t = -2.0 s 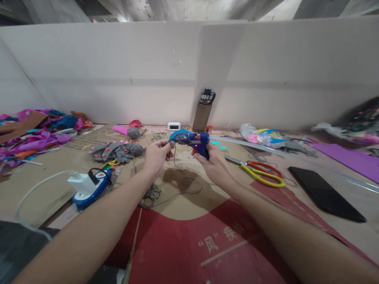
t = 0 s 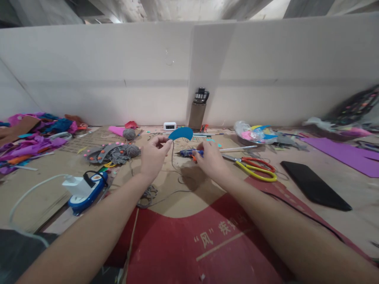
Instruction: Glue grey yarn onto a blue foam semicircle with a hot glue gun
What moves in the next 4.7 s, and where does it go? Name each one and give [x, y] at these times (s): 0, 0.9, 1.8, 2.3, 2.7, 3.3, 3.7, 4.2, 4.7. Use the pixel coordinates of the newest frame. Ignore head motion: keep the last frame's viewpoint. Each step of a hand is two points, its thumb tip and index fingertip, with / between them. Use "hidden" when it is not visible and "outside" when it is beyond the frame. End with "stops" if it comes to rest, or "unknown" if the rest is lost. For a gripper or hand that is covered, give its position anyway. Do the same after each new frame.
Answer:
blue foam semicircle: [181, 133] [195, 134] [199, 135] [185, 143] [179, 137] [175, 133] [177, 130] [157, 125] [160, 124]
grey yarn strand: [179, 190] [184, 175] [184, 175] [187, 172] [190, 174] [189, 176] [191, 176] [188, 189] [186, 189]
left hand: [172, 140]/[171, 142] [183, 143]/[181, 144] [184, 144]/[183, 146] [185, 145]/[185, 148] [188, 149]/[185, 152] [189, 151]/[182, 150] [188, 147]/[183, 148] [167, 139]/[164, 140] [169, 138]/[167, 141]
right hand: [193, 151]/[197, 151] [189, 142]/[190, 146] [188, 145]/[190, 146] [186, 146]/[187, 147] [188, 145]/[186, 146] [189, 149]/[188, 151] [189, 149]/[189, 150] [190, 153]/[184, 157] [198, 161]/[199, 160]

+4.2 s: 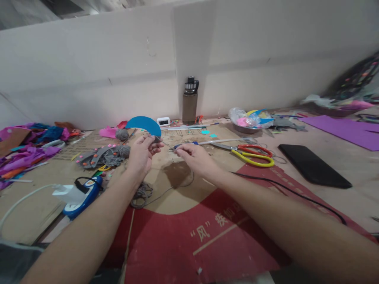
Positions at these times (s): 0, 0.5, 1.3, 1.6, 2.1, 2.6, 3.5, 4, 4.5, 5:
blue hot glue gun: [178, 148] [189, 147] [185, 126] [183, 131] [183, 131] [183, 131] [186, 130] [186, 146] hidden hidden
blue foam semicircle: [144, 123] [147, 122] [147, 124] [147, 124] [148, 123] [145, 123] [141, 121] [156, 122] [158, 121] [160, 122]
left hand: [157, 137]/[155, 138] [159, 136]/[157, 138] [158, 138]/[158, 140] [160, 138]/[158, 141] [160, 138]/[158, 141] [157, 136]/[156, 139] [154, 134]/[153, 137] [164, 138]/[163, 138] [168, 138]/[167, 139] [170, 140]/[168, 141]
right hand: [182, 149]/[177, 153] [193, 155]/[194, 154] [185, 141]/[184, 132] [184, 145]/[180, 132] [184, 144]/[181, 131] [185, 144]/[183, 132] [186, 143]/[186, 133] [186, 145]/[189, 140] [175, 142]/[177, 143] [177, 140]/[181, 144]

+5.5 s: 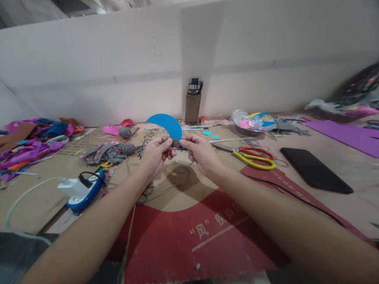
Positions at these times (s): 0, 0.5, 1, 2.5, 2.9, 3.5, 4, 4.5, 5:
blue hot glue gun: hidden hidden hidden [193, 144] [193, 147] [206, 118] [194, 119] [185, 131] [184, 133]
blue foam semicircle: [167, 122] [177, 128] [186, 126] [182, 123] [170, 123] [171, 127] [170, 130] [166, 129] [166, 129]
left hand: [175, 140]/[174, 142] [179, 143]/[175, 141] [179, 142]/[178, 143] [170, 137]/[169, 139] [159, 134]/[159, 136] [160, 136]/[160, 139] [163, 137]/[163, 141] stops
right hand: [180, 140]/[182, 141] [178, 142]/[179, 144] [179, 145]/[178, 145] [177, 153]/[177, 160] [197, 151]/[199, 152] [208, 130]/[208, 129] [189, 136]/[191, 127] [185, 146]/[182, 137] [184, 146]/[182, 139]

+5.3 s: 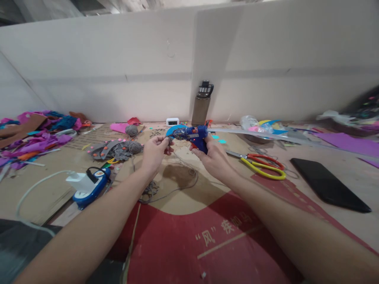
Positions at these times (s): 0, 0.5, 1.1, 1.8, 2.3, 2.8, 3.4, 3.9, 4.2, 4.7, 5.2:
blue hot glue gun: [195, 134] [196, 133] [196, 134] [191, 149] stops
blue foam semicircle: [175, 129] [174, 128] [171, 127] [184, 125] [188, 128] [195, 129] [199, 128] [192, 136] [172, 132] [172, 127] [168, 125]
grey yarn strand: [186, 188] [185, 187] [185, 187] [182, 188] [191, 173] [188, 173] [187, 174] [189, 174] [189, 179] [187, 181] [186, 183]
left hand: [172, 138]/[171, 140] [169, 135]/[169, 139] [167, 134]/[167, 137] [173, 135]/[171, 135] [175, 137]/[176, 138] [182, 138]/[182, 138] [182, 139]/[183, 139] [189, 144]/[186, 141] [188, 145]/[183, 146] [184, 142]/[180, 142] [181, 138]/[178, 139]
right hand: [194, 147]/[191, 139] [194, 147]/[192, 137] [195, 147]/[194, 135] [195, 145]/[198, 146] [181, 141]/[184, 143] [190, 137]/[189, 141] [190, 139]/[192, 140] [187, 140]/[188, 144] [187, 145]/[182, 145] [195, 143]/[194, 144] [192, 146]/[189, 150]

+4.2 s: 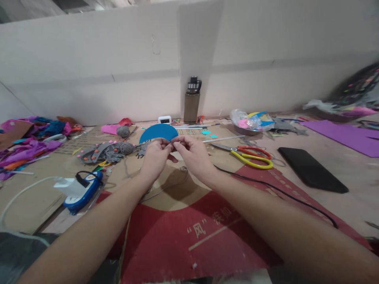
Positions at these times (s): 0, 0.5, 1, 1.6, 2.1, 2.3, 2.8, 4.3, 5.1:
blue hot glue gun: [179, 147] [179, 147] [179, 147] [187, 147] [191, 137] [199, 118] [186, 121] [183, 128] [185, 127]
blue foam semicircle: [160, 131] [160, 126] [156, 124] [144, 120] [152, 120] [151, 122] [148, 122] [146, 120] [143, 120]
grey yarn strand: [179, 176] [178, 179] [177, 180] [176, 182] stops
left hand: [178, 143]/[173, 145] [173, 140]/[169, 141] [169, 137]/[167, 138] [156, 132]/[156, 133] [163, 135]/[163, 138] [161, 135]/[162, 138] [160, 135]/[160, 139] [158, 134]/[159, 139] [156, 132]/[156, 136]
right hand: [176, 143]/[172, 143] [183, 141]/[183, 141] [181, 144]/[179, 148] [193, 144]/[197, 148] [194, 145]/[195, 143] [200, 135]/[199, 129] [186, 138]/[186, 126] [186, 142]/[181, 125] [187, 141]/[184, 127]

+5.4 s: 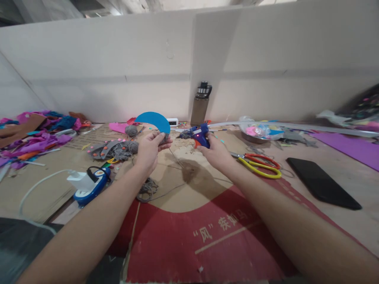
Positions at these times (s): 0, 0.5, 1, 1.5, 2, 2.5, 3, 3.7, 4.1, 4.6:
blue hot glue gun: [197, 133] [188, 150] [188, 150] [188, 150] [188, 150] [188, 150] [188, 150] [188, 150] [188, 150] [196, 149]
blue foam semicircle: [155, 119] [171, 123] [173, 122] [174, 123] [182, 127] [195, 132] [193, 133] [193, 134] [185, 128] [174, 121]
grey yarn strand: [181, 185] [174, 169] [184, 182] [185, 183] [185, 183] [184, 183] [181, 184] [177, 186] [175, 185] [184, 183]
left hand: [167, 132]/[165, 135] [176, 140]/[174, 140] [181, 139]/[180, 141] [182, 140]/[182, 141] [186, 141]/[183, 145] [187, 146]/[188, 145] [183, 142]/[182, 143] [184, 141]/[180, 142] [174, 137]/[174, 137] [163, 130]/[163, 132]
right hand: [197, 146]/[197, 139] [182, 148]/[185, 143] [189, 140]/[190, 142] [190, 139]/[191, 142] [188, 143]/[189, 144] [189, 144]/[184, 144] [191, 145]/[187, 146] [189, 148]/[183, 150] [183, 165]/[180, 168] [198, 154]/[202, 153]

